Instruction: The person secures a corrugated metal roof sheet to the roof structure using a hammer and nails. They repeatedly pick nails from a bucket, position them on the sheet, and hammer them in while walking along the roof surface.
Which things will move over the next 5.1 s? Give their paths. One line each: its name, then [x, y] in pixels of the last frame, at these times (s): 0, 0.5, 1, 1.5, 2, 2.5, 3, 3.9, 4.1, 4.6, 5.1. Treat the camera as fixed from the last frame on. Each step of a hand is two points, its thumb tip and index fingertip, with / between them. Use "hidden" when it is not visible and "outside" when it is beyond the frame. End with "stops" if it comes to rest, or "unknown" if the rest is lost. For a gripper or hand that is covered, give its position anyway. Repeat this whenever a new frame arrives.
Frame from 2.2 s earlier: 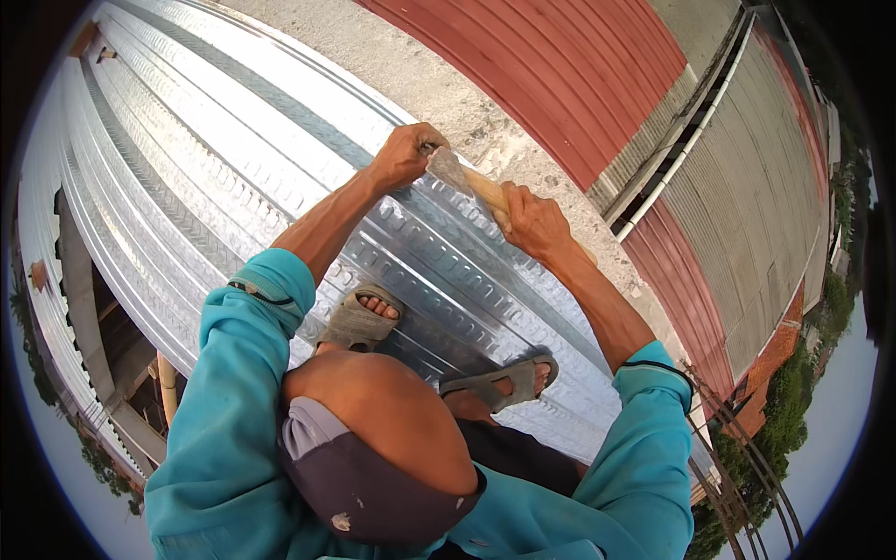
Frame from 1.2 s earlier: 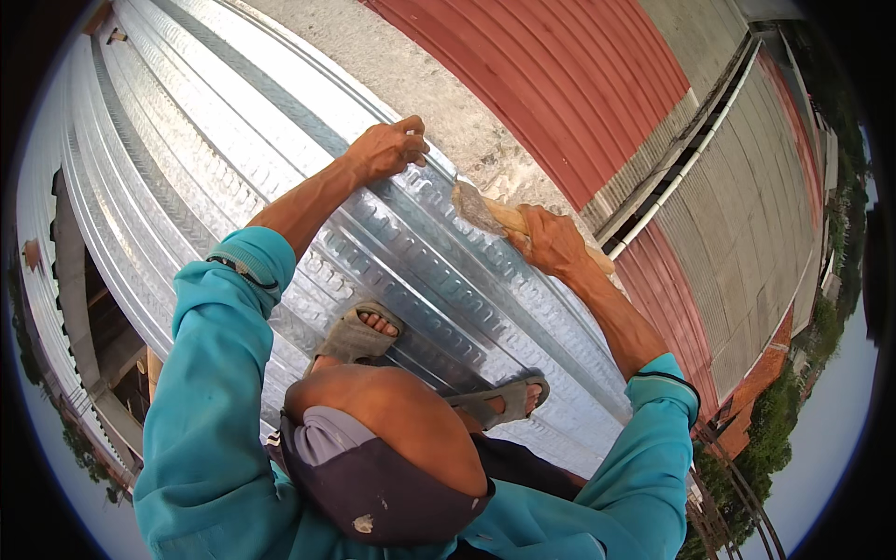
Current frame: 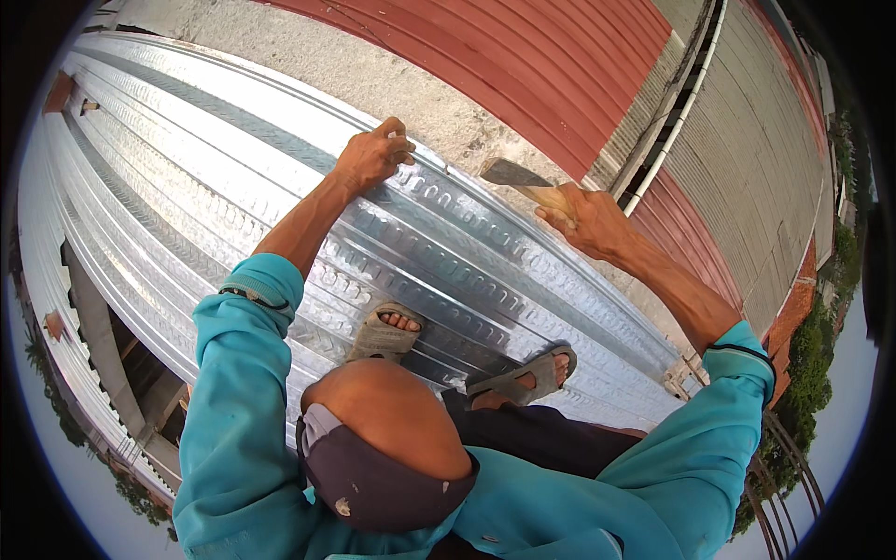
hatchet with wooden handle: [557, 200] [594, 305] [605, 327] [566, 283] [496, 151] [582, 189] [507, 265] [575, 287] [568, 284] [567, 280] [564, 252]
handful of nails: hidden hidden hidden hidden hidden [381, 152] [360, 149] hidden hidden hidden [436, 168]
left hand: [405, 161]/[410, 152] [441, 165]/[428, 182] [420, 159]/[405, 172] [389, 129]/[391, 154] [397, 157]/[388, 157] [392, 150]/[386, 147] [373, 132]/[369, 135] [437, 170]/[423, 170] [415, 151]/[409, 166] [380, 87]/[353, 108] [398, 121]/[448, 137]
right hand: [540, 215]/[562, 204] [582, 306]/[584, 316] [594, 325]/[593, 335] [552, 284]/[558, 296] [485, 158]/[502, 146] [564, 203]/[579, 207] [498, 217]/[491, 237] [569, 252]/[565, 265] [563, 249]/[558, 263] [554, 271]/[551, 274] [535, 258]/[551, 242]

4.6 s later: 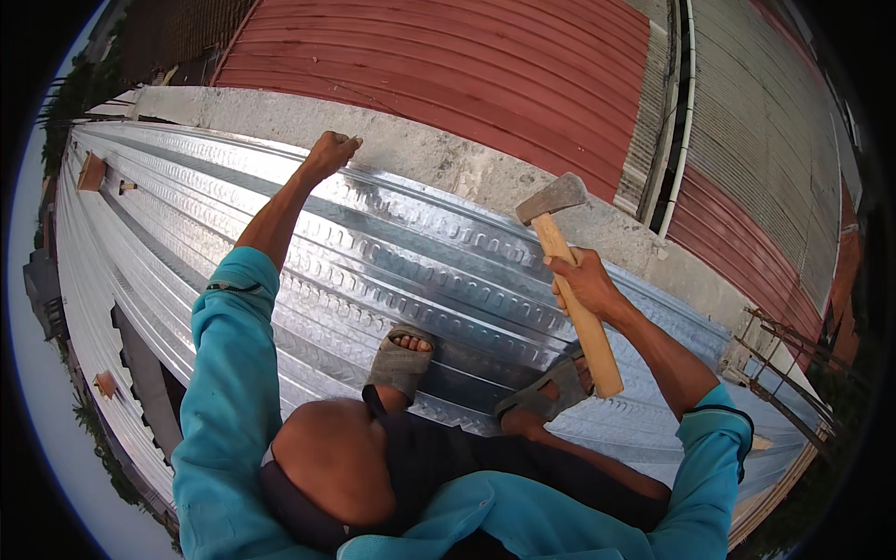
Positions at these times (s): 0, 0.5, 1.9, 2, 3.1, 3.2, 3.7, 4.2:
hatchet with wooden handle: [566, 269] [545, 235] [493, 240] [493, 242] [524, 210] [512, 208] [472, 205] [511, 194]
handful of nails: hidden [414, 190] [457, 238] [459, 240] [409, 193] [410, 195] hidden hidden
left hand: [362, 137]/[345, 159] [370, 157]/[420, 162] [456, 231]/[465, 204] [457, 233]/[466, 207] [424, 188]/[423, 185] [426, 190]/[424, 187] [425, 192]/[422, 189] [389, 155]/[385, 152]
right hand: [546, 261]/[550, 268] [516, 248]/[532, 230] [466, 240]/[473, 223] [467, 243]/[474, 227] [508, 220]/[517, 195] [500, 220]/[507, 190] [477, 223]/[478, 192] [507, 210]/[510, 184]

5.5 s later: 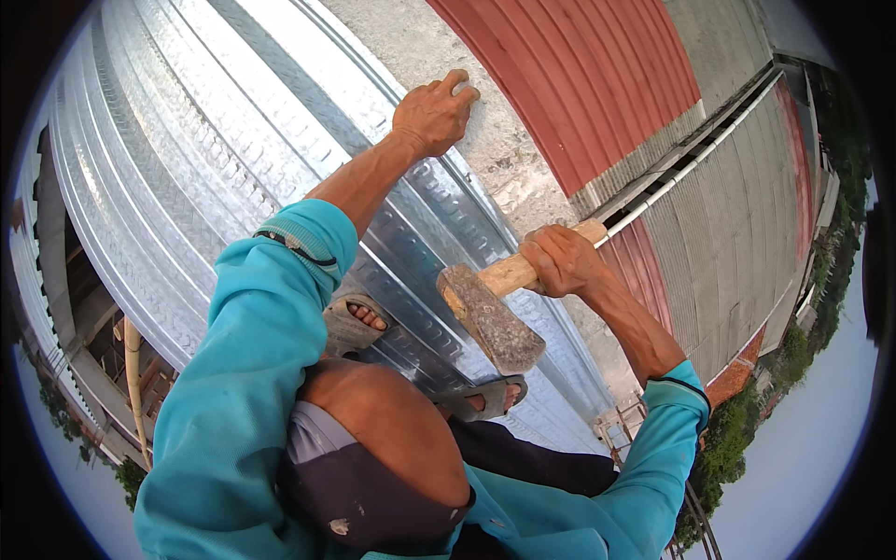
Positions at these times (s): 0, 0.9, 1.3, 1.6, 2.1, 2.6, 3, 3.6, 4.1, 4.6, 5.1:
hatchet with wooden handle: [515, 272] [536, 193] [539, 183] [532, 204] [547, 187] [529, 250] [533, 246] [509, 191] [546, 234] [510, 201] [511, 223]
right hand: [519, 249]/[529, 226] [530, 206]/[546, 191] [531, 201]/[548, 185] [531, 219]/[544, 202] [535, 204]/[554, 190] [523, 244]/[540, 221] [527, 234]/[542, 212] [507, 207]/[527, 196] [525, 235]/[542, 220] [509, 226]/[530, 220] [505, 225]/[526, 220]

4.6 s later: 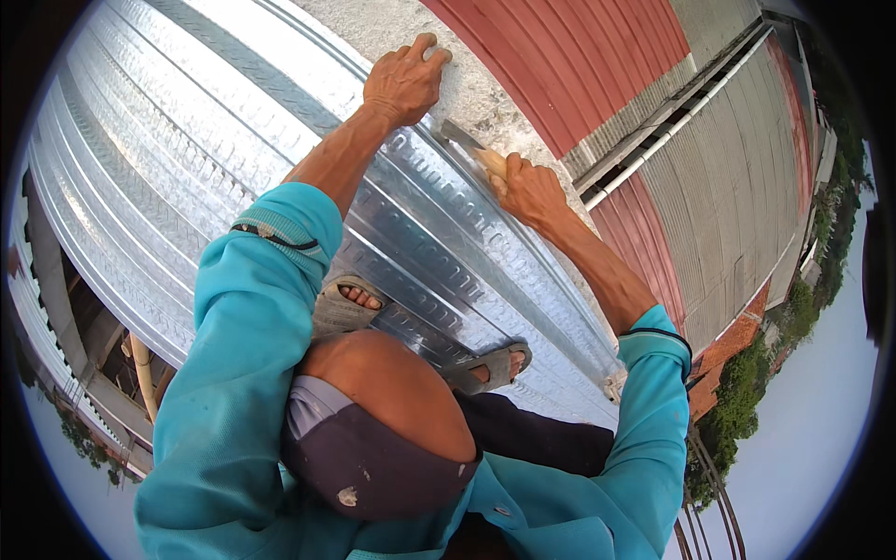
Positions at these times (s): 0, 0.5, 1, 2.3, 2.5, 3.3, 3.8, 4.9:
hatchet with wooden handle: [494, 165] [497, 188] [646, 286] [514, 507] outside outside outside outside
left hand: [440, 78]/[447, 66] [437, 68]/[443, 57] [471, 145]/[481, 130] [449, 195]/[423, 155] outside outside [690, 495]/[694, 479] [635, 550]/[629, 551]
right hand: [495, 191]/[517, 183] [490, 191]/[513, 183] [632, 284]/[640, 288] [503, 512]/[502, 509] outside outside outside outside

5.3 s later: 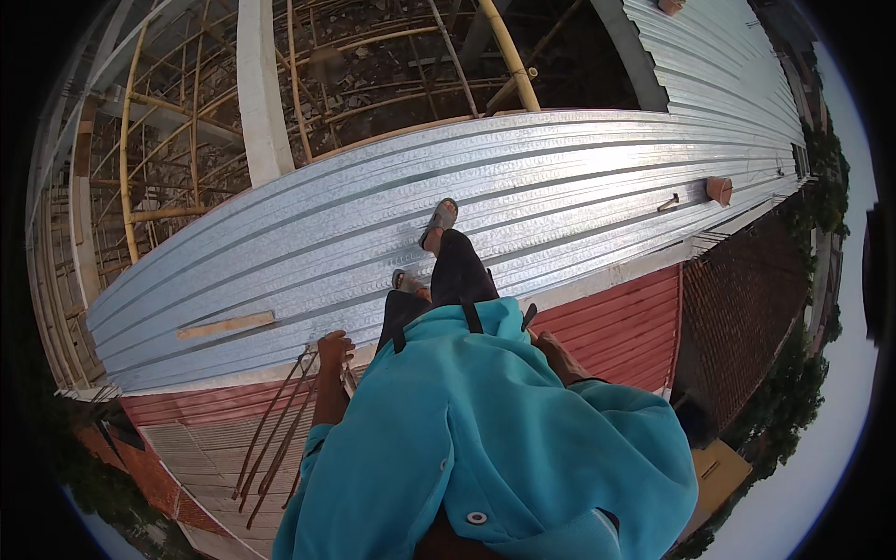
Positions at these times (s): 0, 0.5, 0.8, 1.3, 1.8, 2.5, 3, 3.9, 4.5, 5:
hatchet with wooden handle: [533, 333] [547, 278] [568, 282] [581, 321] [627, 286] [696, 248] [724, 216] [752, 204] [760, 165] [758, 132]
left hand: [345, 338]/[344, 332] [373, 196]/[375, 191] [443, 122]/[448, 117] [503, 129]/[503, 129] [607, 115]/[605, 114] [669, 125]/[664, 125] [702, 129]/[696, 129] [742, 144]/[737, 142] [737, 100]/[733, 100] [731, 86]/[726, 85]
right hand: [525, 335]/[530, 340] [541, 272]/[539, 280] [559, 277]/[558, 288] [573, 313]/[571, 323] [621, 278]/[618, 283] [693, 239]/[691, 245] [722, 210]/[722, 216] [752, 203]/[751, 208] [760, 164]/[760, 169] [761, 136]/[761, 140]

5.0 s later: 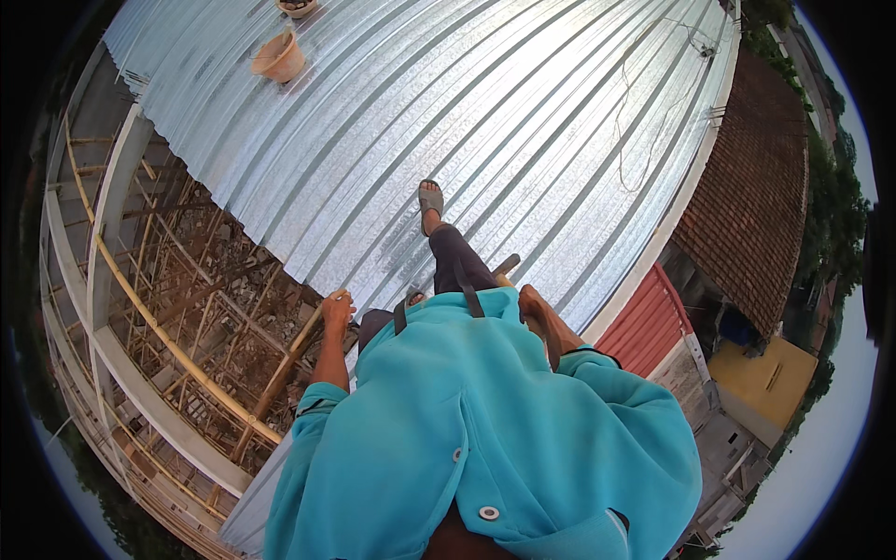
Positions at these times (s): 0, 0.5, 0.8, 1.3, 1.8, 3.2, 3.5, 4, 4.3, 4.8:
hatchet with wooden handle: [508, 284] [550, 247] [563, 315] [594, 334] [638, 317] [647, 161] [629, 100] [590, 14] outside outside
left hand: [349, 295]/[347, 290] [345, 229]/[342, 226] [389, 268]/[387, 264] [422, 251]/[420, 250] [598, 204]/[588, 197] [506, 125]/[501, 126] [490, 124]/[488, 129] [457, 55]/[458, 61] [446, 101]/[452, 103] [276, 8]/[278, 15]
right hand: [509, 306]/[519, 308] [541, 253]/[548, 261] [554, 320]/[560, 326] [586, 339]/[589, 346] [633, 312]/[632, 319] [645, 169]/[649, 175] [629, 145]/[634, 147] [584, 17]/[588, 17] outside outside

